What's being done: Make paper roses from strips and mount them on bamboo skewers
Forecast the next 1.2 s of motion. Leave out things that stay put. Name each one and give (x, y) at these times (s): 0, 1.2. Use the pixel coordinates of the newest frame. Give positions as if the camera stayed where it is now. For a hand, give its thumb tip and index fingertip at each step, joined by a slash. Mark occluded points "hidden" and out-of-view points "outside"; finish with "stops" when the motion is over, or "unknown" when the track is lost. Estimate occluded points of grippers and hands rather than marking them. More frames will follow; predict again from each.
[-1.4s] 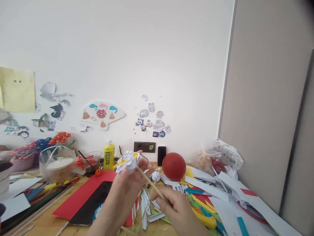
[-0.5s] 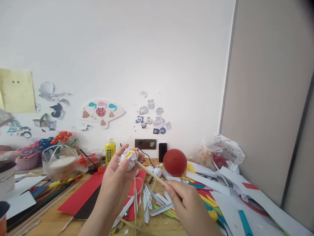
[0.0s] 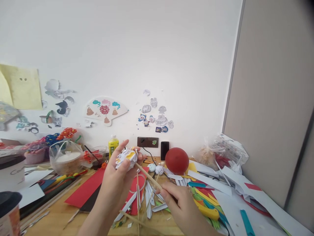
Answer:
bunch of paper roses on bamboo skewers: (128, 159) (116, 180)
left hand: (130, 155)/(128, 141) (132, 198)/(137, 195)
right hand: (161, 188)/(160, 203) (134, 204)/(130, 203)

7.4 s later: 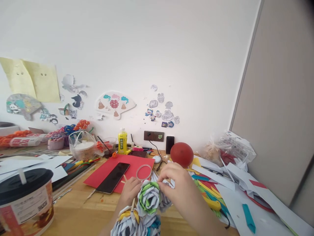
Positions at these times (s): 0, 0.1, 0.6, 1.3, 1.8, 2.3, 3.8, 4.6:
bunch of paper roses on bamboo skewers: (141, 211) (141, 212) (141, 213) (142, 215) (142, 214) (142, 214) (151, 220) (153, 209)
right hand: (162, 183)/(160, 188) (162, 182)/(160, 188) (161, 184)/(160, 188) (164, 185)/(162, 189) (160, 183)/(156, 190) (160, 181)/(158, 188) (157, 195)/(163, 195) (159, 187)/(159, 189)

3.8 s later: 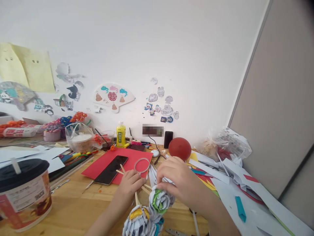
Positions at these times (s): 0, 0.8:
bunch of paper roses on bamboo skewers: (148, 210) (150, 200)
right hand: (155, 187)/(161, 187) (157, 179)/(157, 181)

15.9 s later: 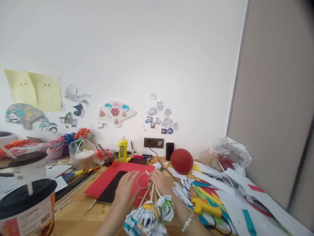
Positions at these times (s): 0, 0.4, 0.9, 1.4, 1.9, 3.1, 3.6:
bunch of paper roses on bamboo skewers: (150, 214) (135, 195) (137, 196) (136, 194) stops
green bead bracelet: hidden (146, 213) (146, 213) (146, 213) (146, 213) (161, 205) outside
left hand: (137, 188)/(138, 175) (122, 177)/(128, 183) (126, 179)/(129, 184) (156, 223)/(162, 227) (159, 230)/(169, 233) (159, 199)/(157, 203) (171, 231)/(179, 221)
right hand: (147, 181)/(148, 179) (141, 170)/(141, 165) (150, 176)/(152, 173) (170, 222)/(167, 229) (169, 225)/(166, 226) (167, 215)/(164, 201) (164, 211)/(163, 212)

